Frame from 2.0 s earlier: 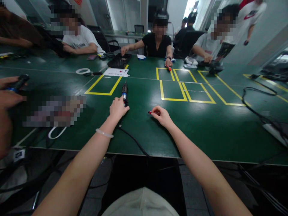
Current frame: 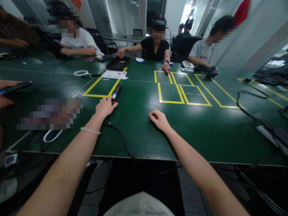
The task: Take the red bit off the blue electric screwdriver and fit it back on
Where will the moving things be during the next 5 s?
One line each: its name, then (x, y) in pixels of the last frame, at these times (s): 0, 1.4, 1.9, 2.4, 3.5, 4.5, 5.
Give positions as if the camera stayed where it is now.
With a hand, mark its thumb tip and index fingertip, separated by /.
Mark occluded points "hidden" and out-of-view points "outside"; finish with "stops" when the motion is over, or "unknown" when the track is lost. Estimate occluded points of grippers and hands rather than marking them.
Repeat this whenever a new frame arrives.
blue and black electric screwdriver: (116, 94) (113, 95) (113, 95) (112, 94) (149, 107) (127, 97) (112, 93)
left hand: (117, 103)/(113, 97) (150, 114)/(149, 112) (141, 110)/(140, 107) (114, 106)/(109, 99) (146, 122)/(146, 110) (126, 108)/(122, 101) (114, 103)/(109, 99)

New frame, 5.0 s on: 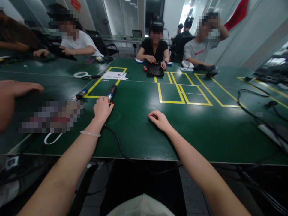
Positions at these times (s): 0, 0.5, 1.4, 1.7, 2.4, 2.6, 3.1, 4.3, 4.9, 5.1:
blue and black electric screwdriver: (112, 95) (112, 95) (112, 95) (112, 95) (112, 96) (123, 98) (146, 105) (129, 99) (113, 96) (114, 96)
small red bit: hidden (114, 98) (150, 113) (149, 114) (148, 113) (148, 114) (148, 116) hidden hidden hidden
left hand: (114, 105)/(109, 100) (116, 99)/(115, 97) (149, 112)/(148, 112) (143, 108)/(143, 106) (116, 107)/(110, 101) (126, 110)/(121, 103) (146, 119)/(144, 109) (129, 110)/(125, 102) (118, 108)/(114, 103) (117, 105)/(114, 103)
right hand: (150, 117)/(149, 117) (150, 116)/(149, 117) (149, 115)/(151, 112) (150, 116)/(151, 113) (150, 115)/(151, 114) (150, 116)/(151, 115) (150, 118)/(150, 117) stops

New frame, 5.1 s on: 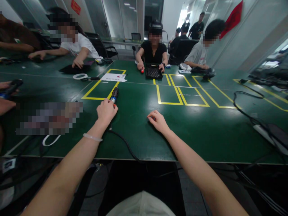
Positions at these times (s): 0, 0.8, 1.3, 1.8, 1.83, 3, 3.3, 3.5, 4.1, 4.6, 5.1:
blue and black electric screwdriver: (113, 98) (114, 100) (114, 98) (122, 100) (124, 100) (149, 107) (143, 106) (129, 101) (111, 98) (110, 100) (110, 100)
small red bit: hidden (149, 115) (148, 116) (146, 116) (146, 116) (149, 117) hidden hidden hidden (140, 109) (147, 118)
left hand: (116, 106)/(113, 105) (149, 116)/(147, 115) (122, 109)/(114, 98) (125, 112)/(120, 106) (127, 113)/(122, 106) (149, 119)/(145, 112) (141, 117)/(138, 108) (129, 112)/(125, 105) (116, 108)/(112, 104) (138, 109)/(140, 110) (147, 117)/(146, 117)
right hand: (149, 118)/(147, 119) (148, 117)/(149, 113) (150, 117)/(148, 114) (148, 119)/(147, 116) (148, 119)/(147, 116) (150, 116)/(148, 118) (150, 116)/(149, 118) (150, 116)/(148, 118) (150, 117)/(148, 119) (149, 115)/(148, 116) (147, 118)/(148, 116)

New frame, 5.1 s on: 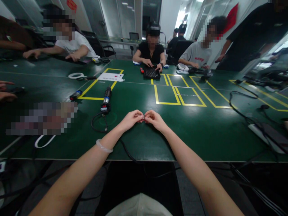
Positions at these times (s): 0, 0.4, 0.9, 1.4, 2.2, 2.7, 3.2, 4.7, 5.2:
blue and black electric screwdriver: (106, 100) (106, 100) (106, 98) (128, 104) (142, 108) (142, 109) (137, 105) (108, 100) (108, 100)
small red bit: (144, 118) (144, 118) (143, 119) (144, 118) (142, 119) (142, 119) hidden (129, 106) (145, 119)
left hand: (145, 117)/(143, 117) (135, 110)/(135, 103) (111, 110)/(105, 104) (132, 116)/(127, 107) (143, 122)/(141, 111) (143, 120)/(140, 111) (138, 116)/(135, 108) (128, 106)/(129, 106) (146, 118)/(144, 117)

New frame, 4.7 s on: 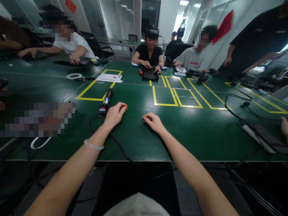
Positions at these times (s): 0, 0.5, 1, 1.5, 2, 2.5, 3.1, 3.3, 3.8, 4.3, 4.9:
blue and black electric screwdriver: (107, 101) (107, 101) (107, 101) (108, 100) (134, 107) (141, 110) (135, 106) (123, 102) (111, 99) stops
small red bit: (127, 107) (143, 120) (142, 118) (142, 117) (142, 118) (141, 119) hidden hidden hidden (119, 104) (142, 118)
left hand: (126, 107)/(127, 107) (144, 119)/(142, 118) (132, 113)/(131, 108) (112, 112)/(105, 104) (135, 120)/(132, 111) (141, 123)/(139, 114) (134, 117)/(131, 109) (123, 112)/(119, 105) (114, 109)/(111, 105) (118, 106)/(118, 105) (142, 119)/(141, 118)

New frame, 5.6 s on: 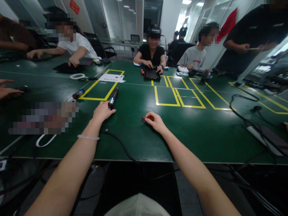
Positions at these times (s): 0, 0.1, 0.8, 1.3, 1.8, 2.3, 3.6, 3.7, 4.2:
blue and black electric screwdriver: (113, 99) (114, 100) (146, 111) (146, 111) (147, 111) (127, 103) (115, 101) (115, 101) (117, 96)
left hand: (115, 110)/(110, 103) (117, 110)/(111, 104) (145, 124)/(144, 114) (144, 122)/(143, 114) (144, 122)/(143, 113) (128, 112)/(124, 105) (144, 120)/(145, 122) (143, 120)/(144, 120) (126, 108)/(120, 99)

